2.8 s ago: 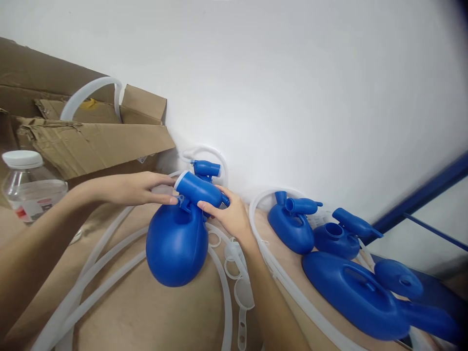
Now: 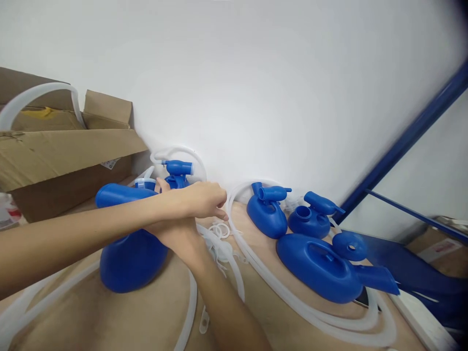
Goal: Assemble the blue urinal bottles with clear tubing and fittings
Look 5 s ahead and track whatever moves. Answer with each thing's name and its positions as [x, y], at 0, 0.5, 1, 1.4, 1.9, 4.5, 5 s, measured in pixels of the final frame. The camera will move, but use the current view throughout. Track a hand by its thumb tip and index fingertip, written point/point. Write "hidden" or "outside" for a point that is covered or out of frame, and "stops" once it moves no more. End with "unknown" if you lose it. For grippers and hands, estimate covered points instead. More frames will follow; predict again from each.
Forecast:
blue urinal bottle: hidden [142, 241] [140, 247] [142, 254] [148, 257] [143, 242] [231, 227]
clear tube with fitting: [29, 294] [29, 294] [29, 294] [29, 294] [33, 252] [46, 253] [46, 253]

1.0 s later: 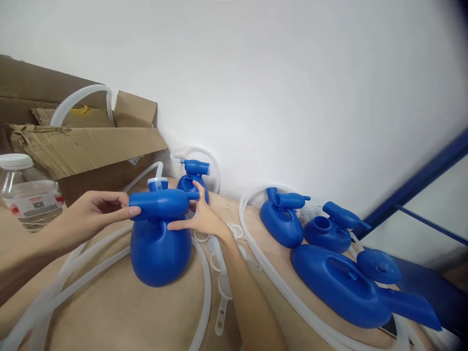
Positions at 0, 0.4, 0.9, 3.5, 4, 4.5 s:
blue urinal bottle: [161, 241] [163, 249] [166, 252] [167, 237] [253, 232] [281, 237]
clear tube with fitting: [73, 257] [73, 257] [78, 236] [100, 240] stops
left hand: [146, 210]/[130, 223] [129, 189]/[133, 180] [154, 197]/[160, 203] unknown
right hand: [165, 229]/[188, 181] [159, 244]/[158, 212] [162, 246]/[158, 209] [181, 228]/[180, 195] [259, 210]/[263, 192] [274, 213]/[280, 206]

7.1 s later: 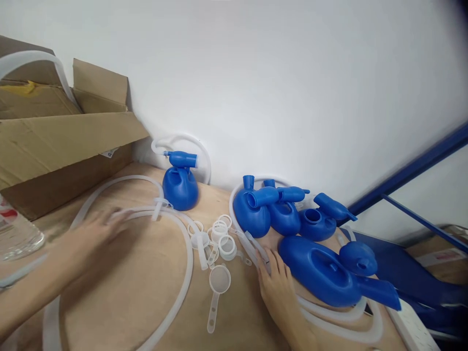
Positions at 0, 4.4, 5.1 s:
blue urinal bottle: [180, 184] [267, 229] [265, 239]
clear tube with fitting: [189, 137] [245, 115] [254, 117]
translucent plastic cap: [199, 161] [317, 192] [313, 207]
right hand: [265, 271]/[254, 252] [273, 238]/[276, 228] [262, 245]/[265, 238]

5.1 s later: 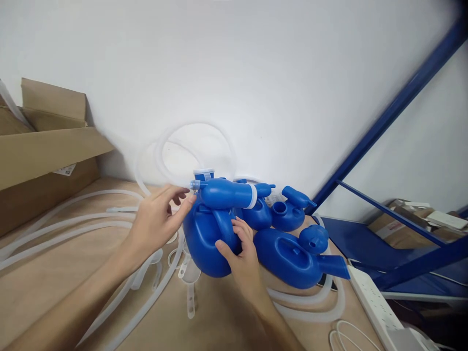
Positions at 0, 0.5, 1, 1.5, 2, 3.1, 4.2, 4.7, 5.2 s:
blue urinal bottle: [214, 231] [210, 235] [212, 238] [210, 244] [227, 252] [270, 270] [240, 317] [237, 324] [236, 329]
clear tube with fitting: [195, 124] [190, 134] [192, 145] [194, 141] [199, 148] [178, 161] [187, 162] [183, 163] [183, 163]
translucent plastic cap: [253, 196] [247, 200] [245, 199] [239, 202] [254, 208] [286, 212] [276, 265] [272, 270] [274, 276]
left hand: [192, 199]/[188, 201] [193, 193]/[188, 212] [183, 191]/[180, 192] [196, 220]/[201, 189] [207, 225]/[218, 202] [201, 219]/[198, 209] [227, 276]/[241, 246] [217, 276]/[236, 246] [219, 281]/[237, 252]
right hand: [217, 238]/[224, 232] [214, 243]/[221, 237] [215, 243]/[222, 238] [213, 249]/[219, 246] [226, 240]/[249, 219] [261, 248]/[271, 218] [256, 282]/[265, 251] [255, 290]/[261, 255] [256, 293]/[256, 268]

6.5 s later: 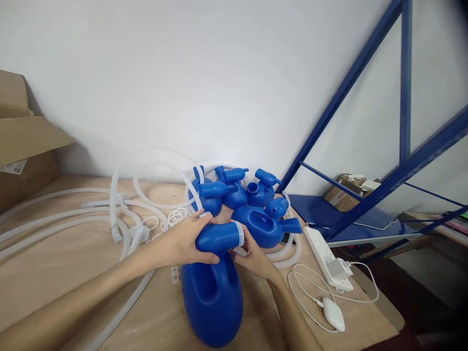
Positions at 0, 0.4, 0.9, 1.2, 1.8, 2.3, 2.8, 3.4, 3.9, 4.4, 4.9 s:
translucent plastic cap: [240, 234] [242, 240] [241, 248] [243, 248] [274, 252] hidden hidden hidden hidden hidden hidden
white plastic ring: hidden hidden hidden hidden [239, 234] [239, 234] [240, 234] [238, 230] [239, 229] [182, 208] hidden
right hand: [229, 254]/[230, 221] [240, 227]/[232, 228] [237, 228]/[237, 231] [239, 231]/[238, 232] [276, 222]/[275, 236] [158, 224]/[158, 205] [230, 234]/[229, 227] [233, 228]/[236, 241] [245, 223]/[243, 239] [178, 211]/[189, 213] [232, 233]/[229, 214]

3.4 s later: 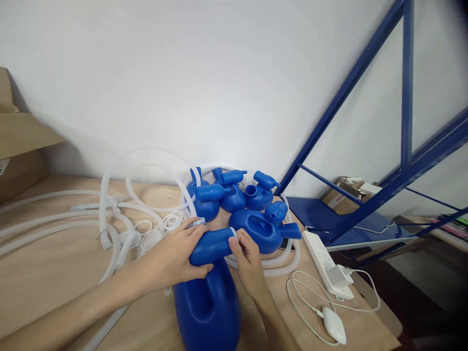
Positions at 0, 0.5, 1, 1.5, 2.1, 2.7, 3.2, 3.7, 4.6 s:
blue urinal bottle: [208, 295] [207, 298] [207, 300] [205, 300] [208, 301] [214, 303] [215, 304] [217, 303] [221, 303]
clear tube with fitting: [150, 153] [150, 153] [150, 153] [150, 153] [150, 153] [142, 152] [136, 161] [137, 155] [152, 163]
white plastic ring: [235, 238] [236, 236] [175, 214] hidden hidden hidden hidden hidden hidden
left hand: [207, 266]/[208, 239] [206, 272]/[209, 240] [211, 278]/[216, 235] [212, 279]/[210, 230] [192, 245]/[210, 231] [197, 250]/[204, 251] [199, 247]/[206, 221] [200, 232]/[192, 233] [179, 203]/[178, 187]
right hand: [230, 235]/[233, 249] [242, 230]/[240, 247] [170, 218]/[182, 219] [228, 242]/[225, 220] [240, 241]/[229, 226] [228, 274]/[233, 236] [222, 302]/[248, 242] [227, 302]/[249, 241] [236, 310]/[248, 240]

